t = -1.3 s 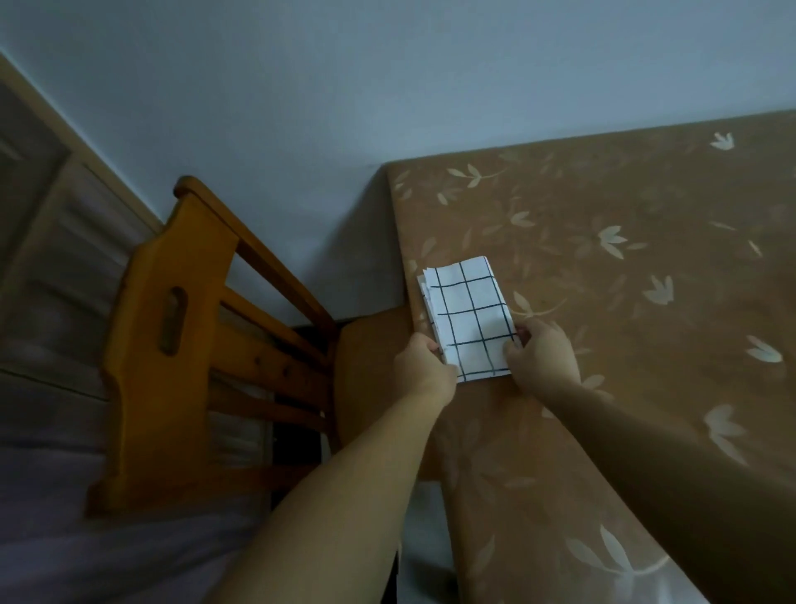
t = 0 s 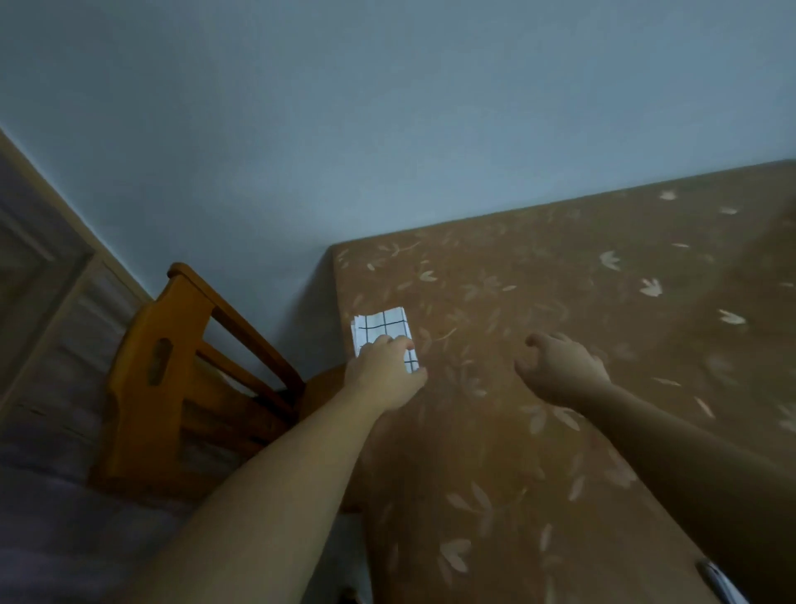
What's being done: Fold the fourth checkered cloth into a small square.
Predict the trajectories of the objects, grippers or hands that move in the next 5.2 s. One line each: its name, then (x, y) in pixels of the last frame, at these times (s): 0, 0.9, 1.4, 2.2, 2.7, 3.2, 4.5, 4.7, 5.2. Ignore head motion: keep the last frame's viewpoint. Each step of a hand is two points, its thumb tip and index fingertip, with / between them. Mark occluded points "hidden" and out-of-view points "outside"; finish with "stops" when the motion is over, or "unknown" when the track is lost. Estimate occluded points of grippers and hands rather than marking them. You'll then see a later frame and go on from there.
left hand: (425, 363)/(412, 341) outside unknown
right hand: (510, 356)/(526, 335) outside unknown

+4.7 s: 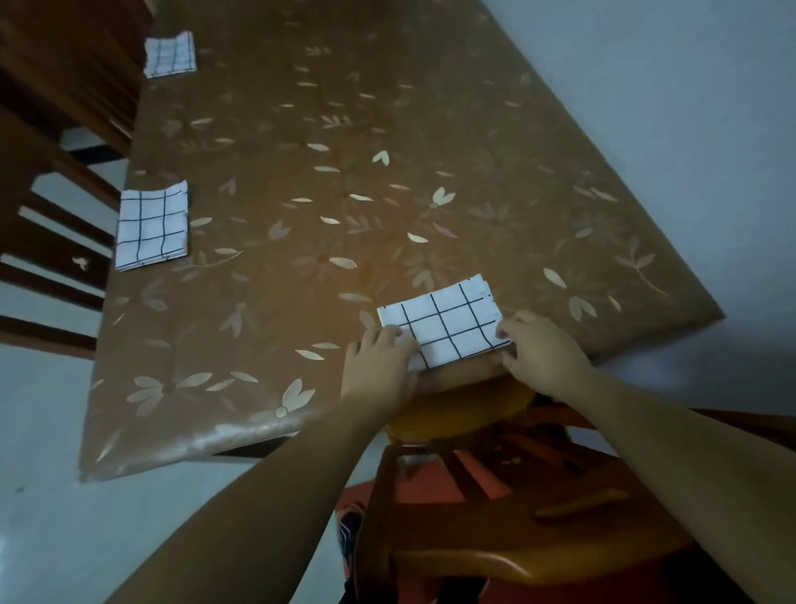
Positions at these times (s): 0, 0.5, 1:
left hand: (416, 365)/(419, 338) (419, 377)/(419, 369) (425, 366)/(414, 330)
right hand: (498, 353)/(501, 338) (512, 354)/(515, 359) (502, 354)/(502, 336)

